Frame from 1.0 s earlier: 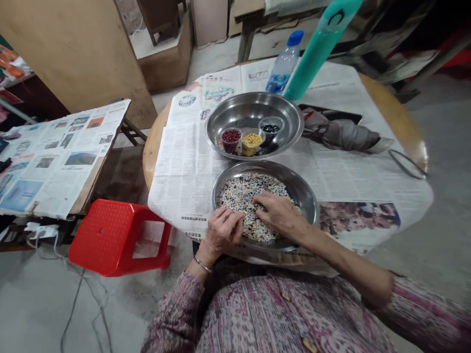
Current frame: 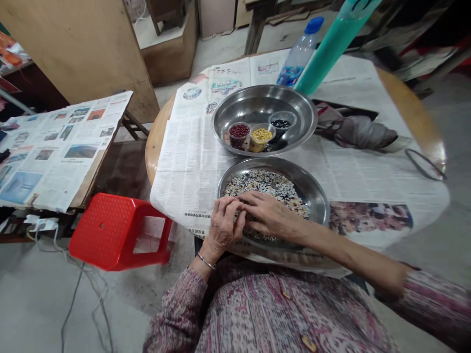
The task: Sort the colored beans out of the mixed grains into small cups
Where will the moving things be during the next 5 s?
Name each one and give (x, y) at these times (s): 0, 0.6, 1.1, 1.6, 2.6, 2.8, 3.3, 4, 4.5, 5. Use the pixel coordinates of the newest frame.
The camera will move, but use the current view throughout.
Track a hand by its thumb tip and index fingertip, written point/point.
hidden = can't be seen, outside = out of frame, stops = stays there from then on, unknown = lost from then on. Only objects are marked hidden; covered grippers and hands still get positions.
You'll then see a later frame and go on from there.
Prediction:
mixed grains and beans: (266, 199) (264, 202) stops
left hand: (242, 213)/(245, 205) (243, 212)/(245, 206) (242, 211)/(246, 207) (238, 210)/(244, 205) (233, 208)/(239, 203) stops
right hand: (243, 219)/(233, 212) (249, 207)/(242, 199) (277, 193)/(271, 188) (255, 214)/(246, 209) (254, 196)/(252, 199) (259, 226)/(252, 227) (262, 180)/(255, 174) (266, 209)/(264, 211) (263, 205)/(256, 203) (262, 195)/(249, 192)

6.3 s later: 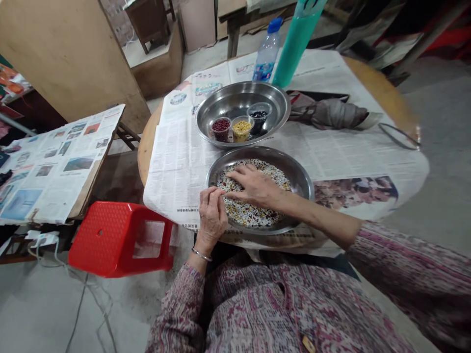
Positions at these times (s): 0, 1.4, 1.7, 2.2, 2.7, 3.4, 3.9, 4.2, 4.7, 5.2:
left hand: (220, 198)/(227, 193) (221, 198)/(228, 194) (221, 198)/(228, 194) (221, 198)/(228, 193) (221, 198)/(227, 193) (222, 198)/(228, 194) (231, 200)/(232, 191) (238, 216)/(236, 202) (237, 175)/(239, 166) (242, 191)/(241, 181)
right hand: (226, 192)/(225, 180) (242, 213)/(237, 217) (242, 184)/(238, 186) (244, 196)/(242, 202) (252, 180)/(245, 181) (251, 206)/(250, 212) (265, 187)/(258, 185) (259, 208)/(252, 196) (255, 168)/(244, 165) (250, 185)/(247, 189)

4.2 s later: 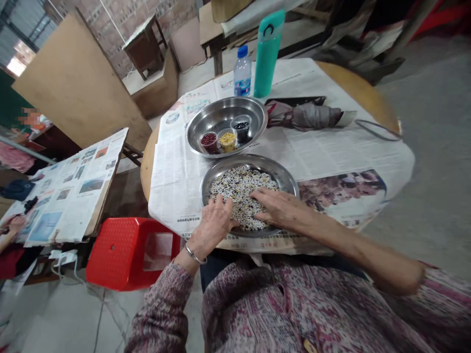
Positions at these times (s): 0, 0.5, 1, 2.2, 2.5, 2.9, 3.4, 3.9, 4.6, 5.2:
left hand: (236, 222)/(232, 209) (230, 184)/(231, 175) (237, 198)/(236, 188) (250, 192)/(255, 187) (242, 187)/(238, 174) (270, 223)/(275, 219) (237, 184)/(241, 182) (256, 214)/(260, 205) (240, 202)/(234, 191) (261, 190)/(262, 169)
right hand: (255, 213)/(248, 202) (245, 175)/(236, 173) (243, 192)/(242, 196) (274, 193)/(262, 195) (276, 193)/(267, 199) (277, 192)/(267, 199) (277, 193)/(266, 198) (277, 192)/(269, 198) stops

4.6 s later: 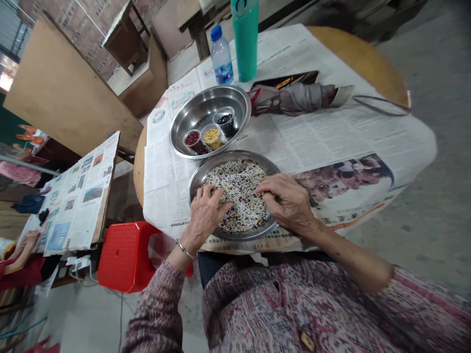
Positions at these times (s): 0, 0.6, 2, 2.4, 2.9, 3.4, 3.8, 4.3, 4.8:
left hand: (231, 203)/(224, 191) (252, 188)/(251, 165) (232, 215)/(239, 218) (244, 206)/(246, 193) (209, 193)/(216, 193) (237, 194)/(246, 191) (223, 172)/(226, 172) (191, 139)/(195, 143) (194, 141)/(199, 145)

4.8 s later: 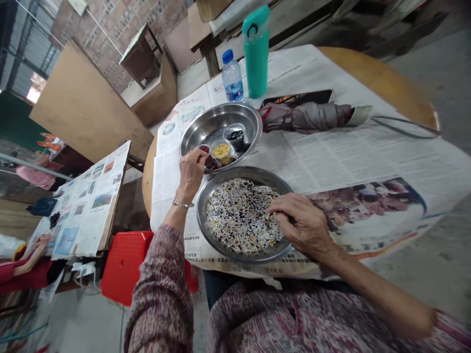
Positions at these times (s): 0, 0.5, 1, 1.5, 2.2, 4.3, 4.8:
left hand: (204, 155)/(209, 160) (240, 225)/(247, 229) (256, 196)/(247, 183) (251, 226)/(260, 227) (256, 217)/(267, 211) unknown

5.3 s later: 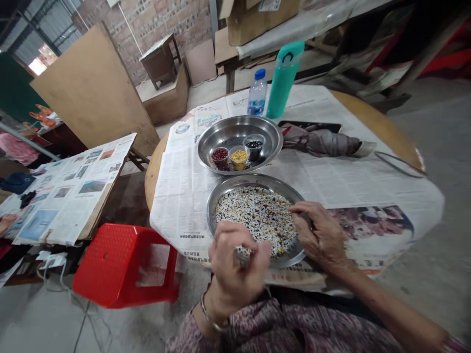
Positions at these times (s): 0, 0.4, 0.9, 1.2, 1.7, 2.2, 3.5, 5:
right hand: (293, 215)/(286, 213) (268, 186)/(263, 185) (237, 161)/(232, 159) (231, 158)/(234, 160) (253, 209)/(258, 213) (249, 200)/(245, 194) (257, 201)/(252, 196) (257, 207)/(251, 210)

